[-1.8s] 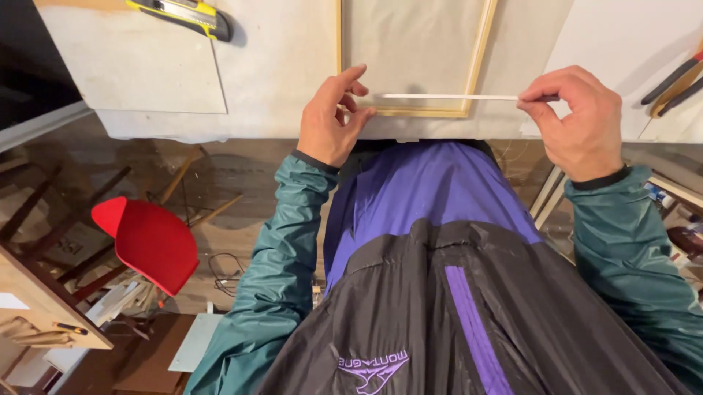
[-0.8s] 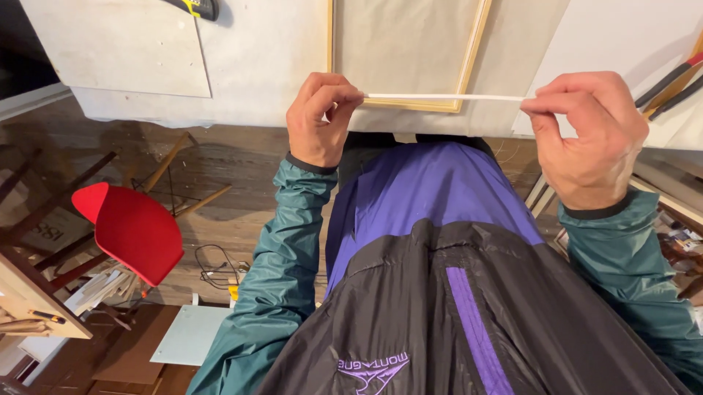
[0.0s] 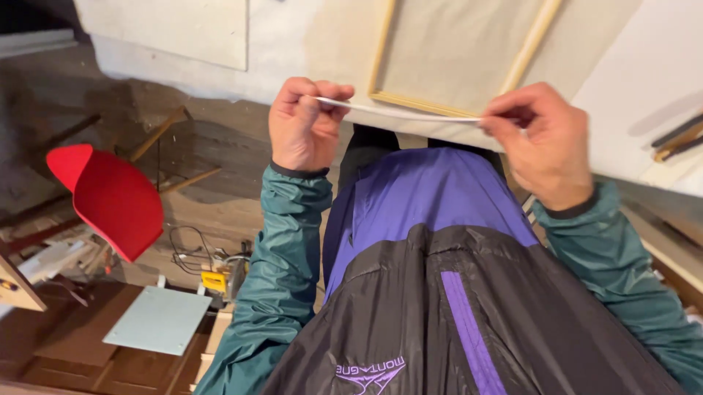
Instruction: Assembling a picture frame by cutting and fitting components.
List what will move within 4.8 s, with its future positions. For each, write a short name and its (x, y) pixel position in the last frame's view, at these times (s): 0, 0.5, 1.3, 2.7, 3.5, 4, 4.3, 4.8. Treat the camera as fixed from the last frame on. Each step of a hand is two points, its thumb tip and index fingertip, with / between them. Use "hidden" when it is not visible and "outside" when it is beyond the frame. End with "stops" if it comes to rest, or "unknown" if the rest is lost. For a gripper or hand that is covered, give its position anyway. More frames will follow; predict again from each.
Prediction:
thin white strip: (398, 113) (229, 101) (375, 102) (407, 116) (393, 123) (295, 42) (345, 24) (468, 109)
yellow and black utility knife: hidden hidden (408, 113) (415, 178) (496, 190) (556, 250) (567, 233) (589, 201)
left hand: (314, 97)/(315, 90) (204, 119)/(197, 93) (348, 117)/(358, 105) (401, 137)/(404, 129) (433, 150)/(433, 133) (236, 20)/(224, 22) outside (430, 74)/(428, 74)

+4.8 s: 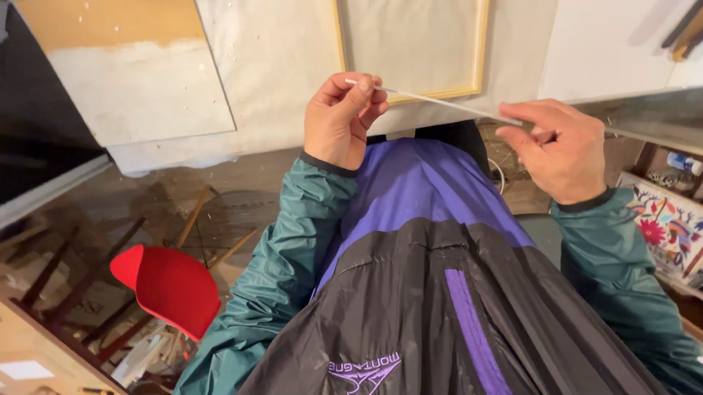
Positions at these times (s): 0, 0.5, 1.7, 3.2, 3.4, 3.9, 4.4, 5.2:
thin white strip: (434, 101) (392, 74) (358, 56) outside stops
yellow and black utility knife: (564, 148) (565, 105) hidden (555, 127) (512, 122) (392, 43) (399, 47) (400, 47)
left hand: (361, 80)/(362, 81) (313, 79)/(319, 79) (268, 42)/(272, 44) (378, 96)/(377, 87) (463, 131)/(458, 91) (376, 65)/(391, 25) (383, 72)/(403, 33) (375, 65)/(404, 32)
right hand: (508, 131)/(513, 103) (527, 101)/(533, 98) (561, 252)/(586, 257) (592, 64)/(592, 72) (551, 68)/(534, 88) (568, 40)/(558, 34) (558, 33)/(547, 25) (545, 37)/(542, 28)

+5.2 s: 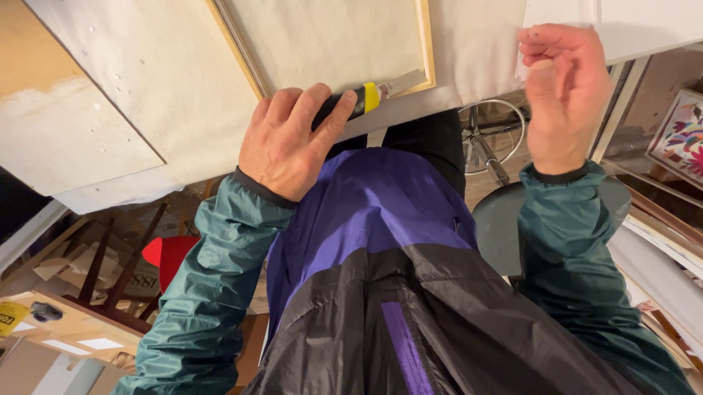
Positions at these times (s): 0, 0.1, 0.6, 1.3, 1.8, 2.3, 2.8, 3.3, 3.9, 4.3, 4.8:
left hand: (326, 128)/(350, 88) (329, 127)/(352, 88) (328, 128)/(350, 91) (331, 128)/(355, 93) (330, 128)/(356, 93) (329, 130)/(354, 94) (331, 126)/(352, 91) (349, 128)/(356, 97) (325, 139)/(341, 101) (337, 138)/(352, 102) (347, 130)/(360, 99)
right hand: (541, 63)/(541, 35) (516, 56)/(531, 37) (432, 43)/(441, 24) (436, 49)/(448, 38) (437, 53)/(448, 45) (437, 51)/(449, 50) (434, 49)/(449, 50) (434, 50)/(448, 53) (434, 50)/(450, 57) stops

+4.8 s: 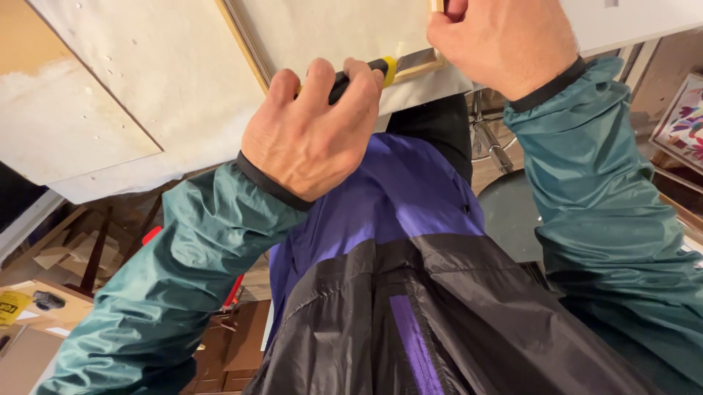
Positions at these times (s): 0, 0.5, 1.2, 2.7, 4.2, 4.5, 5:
yellow and black utility knife: (367, 76) (335, 82) (370, 85) (337, 73) (355, 75) (367, 79) (251, 64)
left hand: (351, 100)/(365, 64) (324, 111)/(338, 74) (338, 115)/(359, 78) (303, 108)/(324, 69) (318, 109)/(344, 75) (328, 108)/(353, 75) (255, 88)/(231, 63)
right hand: (449, 17)/(461, 27) (453, 19)/(464, 26) (460, 21)/(470, 27) (465, 17)/(476, 29) (465, 17)/(474, 28) (466, 14)/(475, 28) (447, 10)/(468, 22)

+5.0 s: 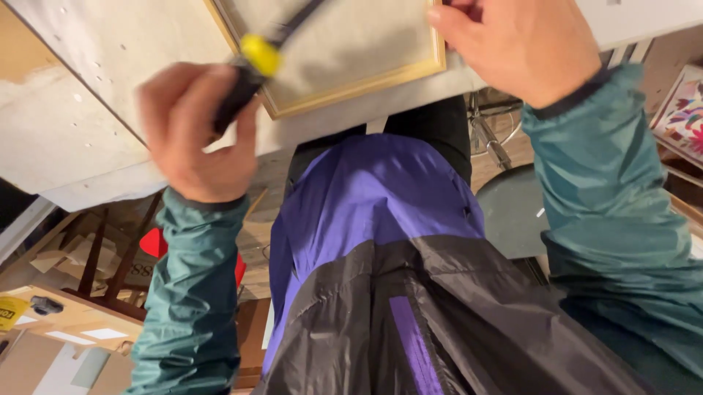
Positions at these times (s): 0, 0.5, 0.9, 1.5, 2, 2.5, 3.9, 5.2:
thin white strip: outside outside hidden hidden hidden hidden (411, 36) (399, 24)
yellow and black utility knife: (246, 77) (97, 22) outside (92, 6) (116, 58) (122, 83) (127, 127) (165, 137)
left hand: (251, 100)/(226, 77) (146, 71)/(94, 63) (126, 66)/(80, 63) (132, 67)/(82, 60) (155, 77)/(120, 73) (154, 75)/(114, 72) (179, 88)/(144, 88) (188, 89)/(136, 86)
right hand: (444, 15)/(465, 27) (442, 17)/(456, 15) (449, 2)/(456, 2) (459, 19)/(466, 17) outside outside (391, 74)/(402, 66) (399, 64)/(397, 59)

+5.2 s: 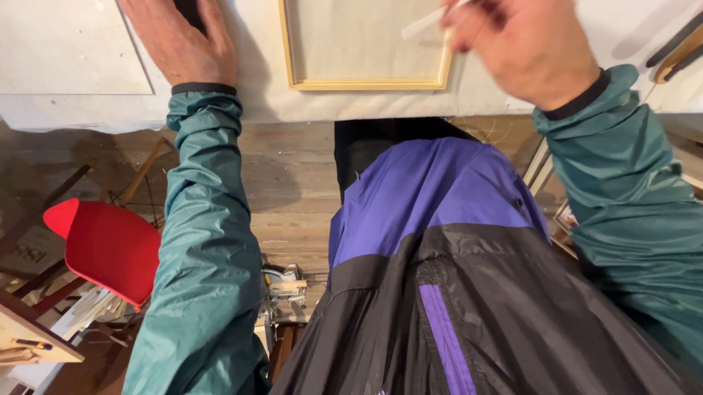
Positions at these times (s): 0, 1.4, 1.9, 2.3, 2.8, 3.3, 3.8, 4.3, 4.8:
thin white strip: (434, 19) (336, 72) (331, 70) (350, 67) (388, 57) (390, 62) (364, 37) (342, 60) (359, 33)
yellow and black utility knife: (189, 11) hidden hidden hidden outside stops
right hand: (454, 26)/(450, 24) (385, 71)/(380, 68) (373, 67)/(370, 61) (396, 67)/(395, 61) (434, 65)/(429, 56) (437, 69)/(429, 59) (436, 32)/(418, 29) (400, 56)/(386, 55) (418, 51)/(407, 42)

